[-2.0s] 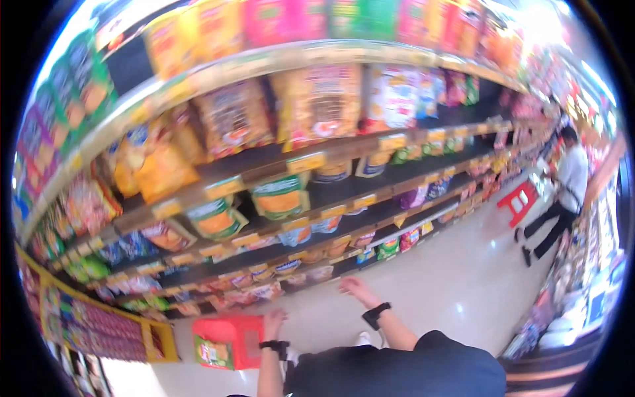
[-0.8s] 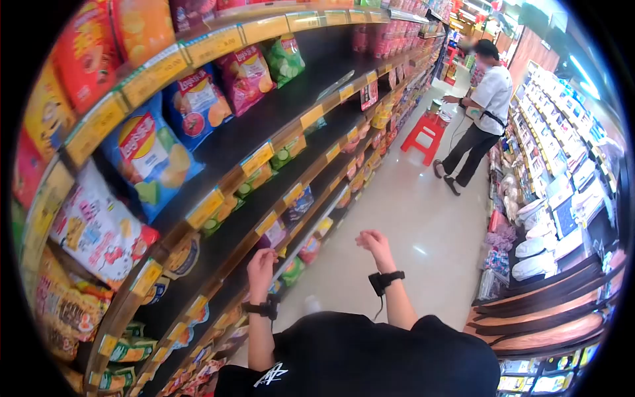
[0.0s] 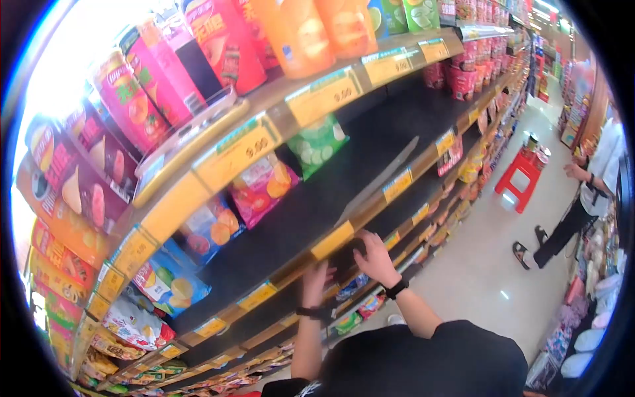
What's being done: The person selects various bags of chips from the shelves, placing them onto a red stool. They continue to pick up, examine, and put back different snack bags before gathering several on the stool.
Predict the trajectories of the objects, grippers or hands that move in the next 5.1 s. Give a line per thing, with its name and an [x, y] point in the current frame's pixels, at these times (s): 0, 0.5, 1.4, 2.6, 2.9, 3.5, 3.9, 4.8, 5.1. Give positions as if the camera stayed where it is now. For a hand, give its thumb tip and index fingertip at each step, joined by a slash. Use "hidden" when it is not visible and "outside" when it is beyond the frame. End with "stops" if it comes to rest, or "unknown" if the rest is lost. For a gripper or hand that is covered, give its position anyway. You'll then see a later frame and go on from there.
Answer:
green Lay's cucumber chip bag: [335, 249] [345, 249] [344, 298] outside outside outside outside outside outside
left hand: [326, 260]/[318, 253] [344, 245]/[330, 241] [344, 330]/[329, 317] outside outside outside outside outside outside
right hand: [356, 249]/[358, 232] [355, 256]/[357, 233] [363, 303]/[351, 272] outside outside outside outside outside outside

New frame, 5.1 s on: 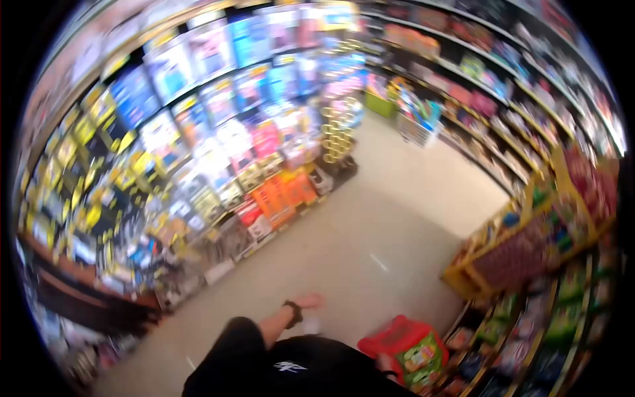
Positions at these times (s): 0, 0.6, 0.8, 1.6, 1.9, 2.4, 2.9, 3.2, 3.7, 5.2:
left hand: [321, 298]/[321, 298] [241, 327]/[246, 327] [252, 323]/[257, 324] [240, 370]/[241, 366] outside outside unknown
right hand: [376, 349]/[374, 351] [287, 292]/[290, 293] [289, 285]/[292, 287] [219, 339]/[221, 341] outside outside outside unknown

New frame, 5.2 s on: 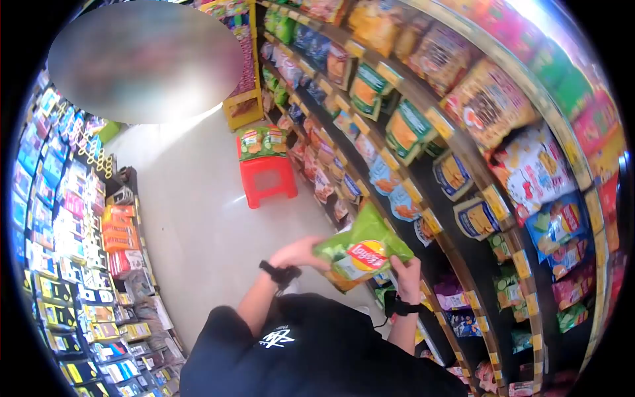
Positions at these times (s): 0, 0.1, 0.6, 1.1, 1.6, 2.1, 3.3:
green Lay's cucumber chip bag: [361, 253] [329, 245] [265, 213] [272, 136] [265, 125] [249, 128] [261, 134]
left hand: [328, 268]/[333, 243] [298, 265]/[302, 243] [247, 243]/[246, 229] [245, 157]/[247, 156] [237, 143]/[241, 147] [243, 148]/[245, 151] [249, 136]/[252, 138]
right hand: [391, 256]/[390, 249] [360, 247]/[360, 238] [291, 195]/[290, 190] [297, 126]/[299, 123] [287, 119]/[290, 117] [262, 119]/[262, 118] [275, 92]/[278, 92]

